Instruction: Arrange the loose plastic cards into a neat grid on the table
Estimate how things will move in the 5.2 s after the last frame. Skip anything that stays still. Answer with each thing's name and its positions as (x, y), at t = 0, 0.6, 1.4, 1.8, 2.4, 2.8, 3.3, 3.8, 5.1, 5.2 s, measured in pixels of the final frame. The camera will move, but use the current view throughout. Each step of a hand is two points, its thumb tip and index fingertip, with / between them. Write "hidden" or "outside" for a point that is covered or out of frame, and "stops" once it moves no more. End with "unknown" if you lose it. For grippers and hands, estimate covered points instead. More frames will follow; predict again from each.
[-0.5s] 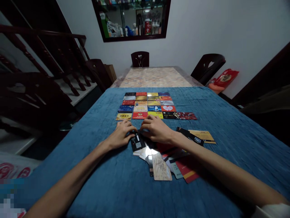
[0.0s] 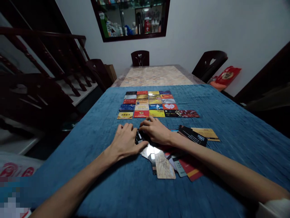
black card with white lettering and picture: (139, 137) (137, 137) (136, 137) (137, 134) (137, 127) (137, 126) (137, 126) (136, 125) (189, 102) (190, 102)
left hand: (146, 141)/(137, 134) (142, 140)/(134, 136) (133, 145)/(137, 139) (131, 136)/(135, 137) (128, 127)/(135, 124) (127, 126)/(132, 123) (129, 130)/(133, 124) (130, 128)/(133, 121) (181, 107)/(180, 102) (181, 107)/(180, 102)
right hand: (145, 133)/(139, 132) (142, 136)/(140, 134) (144, 137)/(139, 133) (142, 135)/(137, 132) (146, 126)/(138, 122) (147, 126)/(140, 121) (147, 129)/(138, 121) (146, 129)/(137, 118) (191, 107)/(186, 97) (191, 107)/(187, 98)

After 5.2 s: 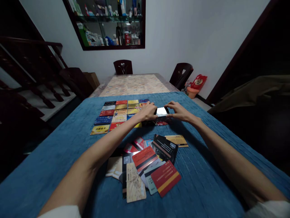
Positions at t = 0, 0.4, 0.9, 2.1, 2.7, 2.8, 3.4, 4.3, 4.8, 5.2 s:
black card with gold text: (166, 145) (166, 145) (166, 145) (166, 145) (166, 145) (166, 145) (166, 145) (165, 147) (163, 144) (164, 137)
left hand: (157, 117)/(156, 112) (158, 117)/(156, 113) (158, 118)/(156, 114) (157, 116)/(158, 115) (156, 116)/(158, 114) (156, 118)/(158, 116) (154, 139)/(161, 136) (153, 147)/(161, 144) (157, 146)/(159, 147) (155, 136)/(160, 139)
right hand: (166, 116)/(162, 107) (166, 115)/(163, 109) (166, 116)/(163, 111) (166, 116)/(164, 112) (166, 111)/(164, 108) (166, 110)/(163, 108) (166, 135)/(167, 133) (164, 159)/(162, 145) (170, 153)/(167, 150) (173, 140)/(168, 142)

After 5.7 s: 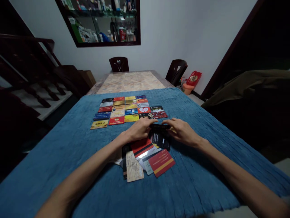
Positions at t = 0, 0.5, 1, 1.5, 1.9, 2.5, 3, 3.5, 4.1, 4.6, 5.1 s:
black card with gold text: (160, 127) (159, 127) (158, 125) (158, 122) (151, 121) (125, 109) (109, 102) stops
left hand: (148, 129)/(157, 124) (148, 128)/(155, 124) (147, 126)/(155, 122) (149, 126)/(154, 118) (141, 126)/(147, 116) (116, 115)/(121, 106) (103, 107)/(107, 102) (101, 103)/(104, 101) (102, 104)/(106, 102) (103, 105)/(106, 102) (100, 102)/(104, 100)
right hand: (168, 129)/(161, 125) (165, 129)/(161, 123) (163, 128)/(161, 121) (163, 127)/(161, 118) (156, 126)/(153, 115) (131, 113)/(125, 103) (116, 105)/(113, 99) (112, 102)/(110, 98) (112, 103)/(111, 100) (113, 103)/(112, 102) (114, 100)/(112, 99)

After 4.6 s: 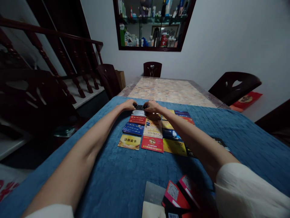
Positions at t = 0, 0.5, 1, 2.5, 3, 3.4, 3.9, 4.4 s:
bright red card with black stripe: outside outside outside outside outside outside (202, 202) (195, 191)
left hand: (134, 109)/(138, 107) (132, 106)/(136, 104) (136, 112)/(139, 112) outside outside outside (198, 203)/(206, 204) (188, 192)/(197, 190)
right hand: (145, 110)/(143, 108) (148, 108)/(146, 105) (156, 107)/(152, 109) outside outside outside (222, 205)/(209, 192) (212, 196)/(199, 184)

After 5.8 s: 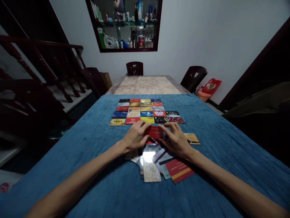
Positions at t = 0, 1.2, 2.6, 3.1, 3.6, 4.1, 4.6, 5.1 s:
bright red card with black stripe: (154, 133) (147, 121) (136, 98) stops
left hand: (148, 135)/(152, 127) (142, 127)/(145, 119) unknown
right hand: (160, 136)/(157, 125) (154, 126)/(149, 116) (140, 101)/(137, 99) (139, 102)/(137, 101) (140, 101)/(137, 102) (143, 99)/(141, 99) (147, 103)/(146, 105) (154, 116)/(153, 118)

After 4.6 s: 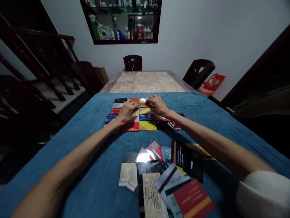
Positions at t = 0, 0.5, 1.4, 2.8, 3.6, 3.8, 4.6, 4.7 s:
pale teal card with black stripe: (174, 200) (174, 200) (174, 200) (168, 168) (166, 165) (167, 160) (166, 154) (168, 154)
beige patterned card: (154, 196) (154, 196) (154, 196) (161, 193) (165, 205) stops
left hand: (137, 109)/(139, 111) (147, 131)/(150, 133) (169, 179)/(167, 163) (160, 163)/(162, 159) (163, 170)/(158, 164) (162, 163)/(158, 164) (156, 153)/(161, 153) (156, 154)/(162, 153)
right hand: (148, 104)/(146, 106) (156, 121)/(155, 124) (173, 151)/(172, 153) (172, 171)/(168, 161) (173, 172)/(167, 164) (173, 166)/(167, 159) (178, 151)/(174, 150) (180, 151)/(175, 149)

